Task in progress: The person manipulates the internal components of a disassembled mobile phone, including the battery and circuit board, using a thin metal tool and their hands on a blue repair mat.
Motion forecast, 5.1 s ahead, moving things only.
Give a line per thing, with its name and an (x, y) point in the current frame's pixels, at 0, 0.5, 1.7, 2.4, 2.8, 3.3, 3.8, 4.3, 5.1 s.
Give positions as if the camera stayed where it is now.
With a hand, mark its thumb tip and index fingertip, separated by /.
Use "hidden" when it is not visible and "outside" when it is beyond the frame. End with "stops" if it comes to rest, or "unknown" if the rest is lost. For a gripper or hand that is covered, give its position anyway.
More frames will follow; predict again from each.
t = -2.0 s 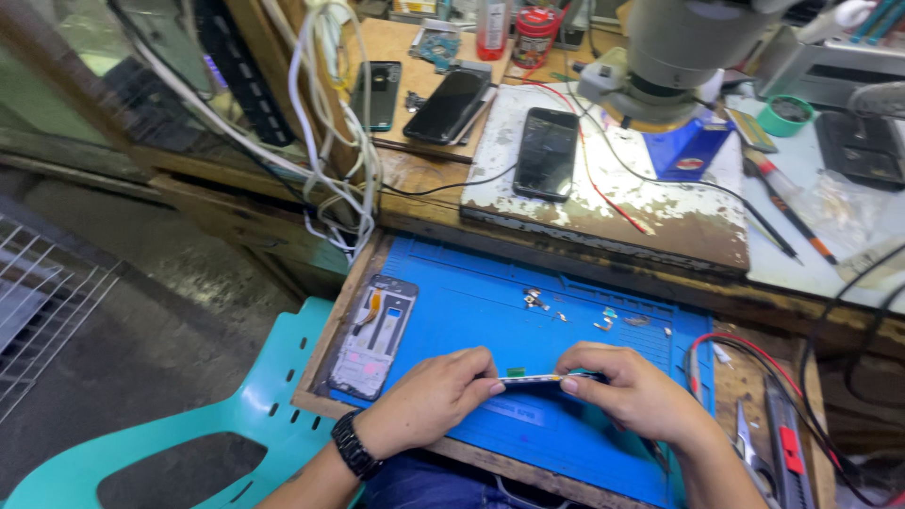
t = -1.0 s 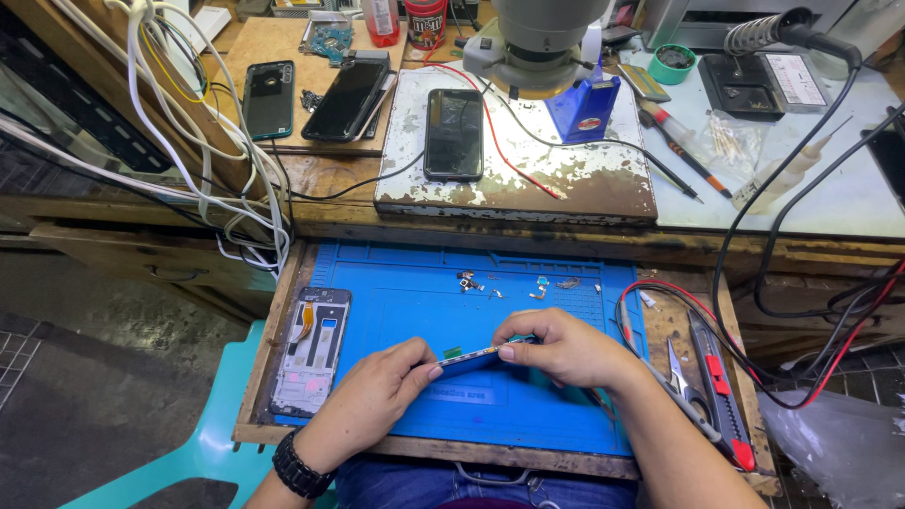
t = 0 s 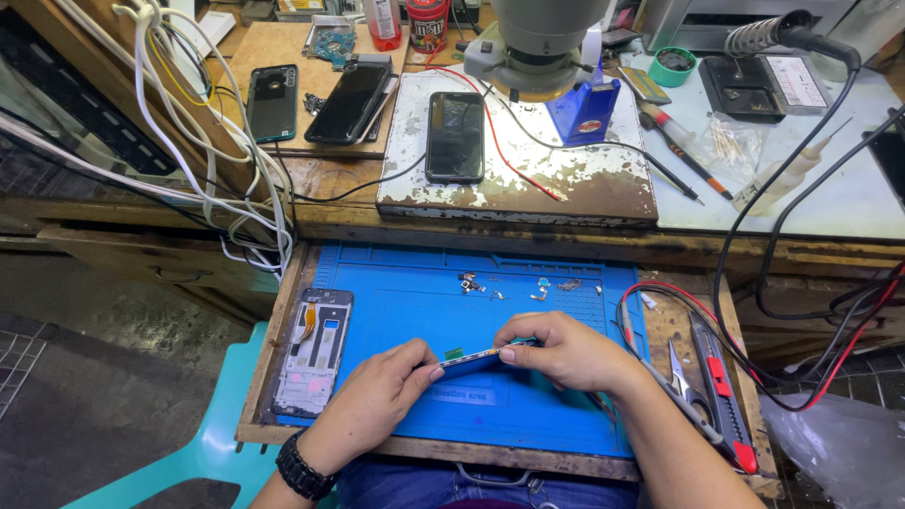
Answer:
opened phone with exposed battery: (468, 361) (470, 362) (481, 388) (485, 385) (478, 385) (470, 368) (470, 355) stops
left hand: (438, 368)/(427, 374) (439, 371)/(426, 376) (476, 430)/(460, 392) (486, 431)/(488, 376) (481, 423)/(476, 381) (462, 386)/(457, 343) (456, 366)/(448, 350) (457, 366)/(445, 360) (457, 365)/(443, 357)
right hand: (502, 356)/(499, 357) (502, 359)/(500, 362) (523, 409)/(509, 387) (523, 407)/(508, 385) (518, 401)/(502, 384) (509, 373)/(496, 359) (504, 356)/(493, 350) (503, 348)/(492, 358) (501, 347)/(492, 358)

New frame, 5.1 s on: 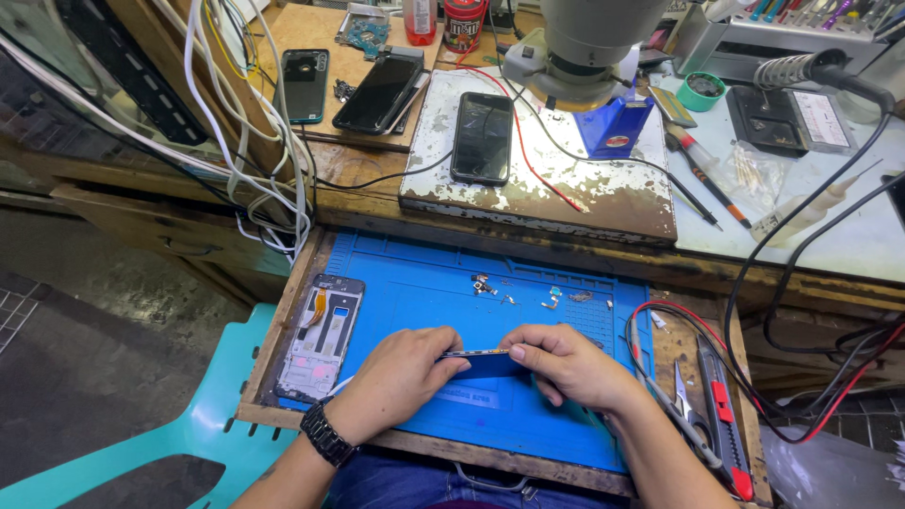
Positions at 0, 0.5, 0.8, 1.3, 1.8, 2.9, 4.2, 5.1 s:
opened phone with exposed battery: (481, 361) (480, 360) (480, 360) (480, 360) (480, 361) (480, 361) (476, 399) (475, 389)
left hand: (468, 365)/(454, 356) (468, 366)/(452, 359) (468, 367)/(452, 358) (467, 367)/(451, 358) (467, 368)/(451, 358) (466, 368)/(450, 360) (453, 432)/(452, 419) (449, 430)/(451, 402)
right hand: (512, 351)/(500, 361) (511, 351)/(500, 361) (512, 350)/(501, 361) (511, 351)/(500, 360) (512, 352)/(500, 361) (511, 353)/(501, 362) (516, 431)/(508, 407) (511, 431)/(502, 402)

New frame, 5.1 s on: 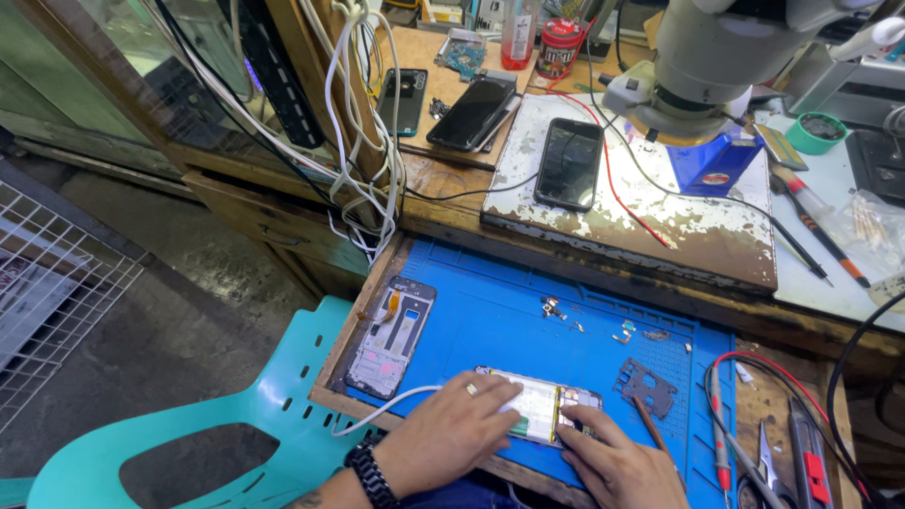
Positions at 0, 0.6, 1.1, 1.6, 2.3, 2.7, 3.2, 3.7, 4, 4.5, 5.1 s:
white charging cable: (399, 399) (470, 386) (467, 385) (465, 385) (384, 398) (376, 405) (457, 388) stops
left hand: (507, 445)/(512, 417) (456, 396)/(466, 378) (458, 392)/(464, 386) (454, 391)/(464, 378) (457, 435)/(477, 412) (455, 433)/(475, 414) (436, 394)/(445, 387) (444, 394)/(445, 387) (438, 395)/(439, 388) stops

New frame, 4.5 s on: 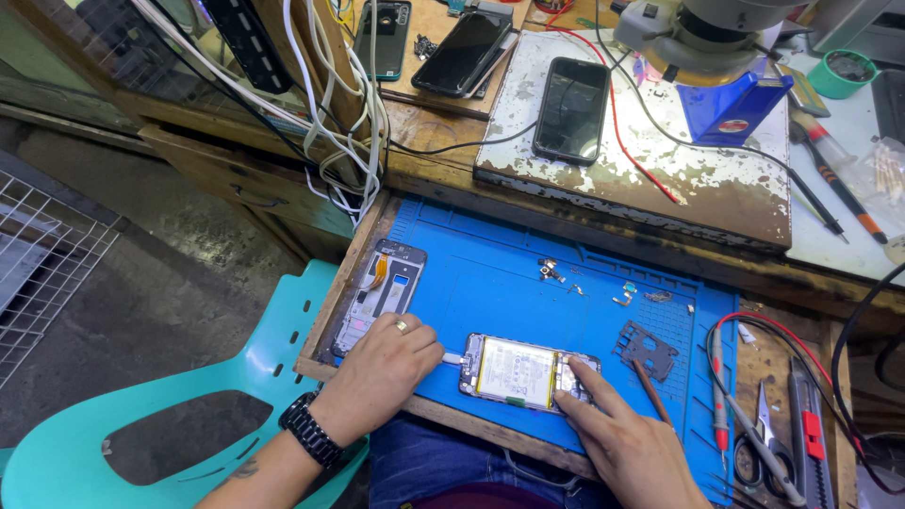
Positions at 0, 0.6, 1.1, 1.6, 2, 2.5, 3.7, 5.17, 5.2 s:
white charging cable: (450, 358) (451, 357) (450, 357) (449, 358) (451, 357) (451, 358) (358, 379) hidden hidden
left hand: (428, 366)/(433, 361) (428, 369)/(431, 366) (426, 365)/(433, 361) (432, 363)/(433, 361) (433, 364)/(433, 363) (434, 367)/(428, 371) (489, 416)/(497, 365) (455, 378)/(454, 368) (455, 379)/(454, 369)
right hand: (579, 427)/(560, 396) (578, 425)/(562, 398) (578, 427)/(558, 394) (577, 426)/(559, 397) (576, 424)/(559, 399) (576, 424)/(558, 393) (569, 428)/(558, 393) (579, 355)/(557, 353) (580, 356)/(557, 353)

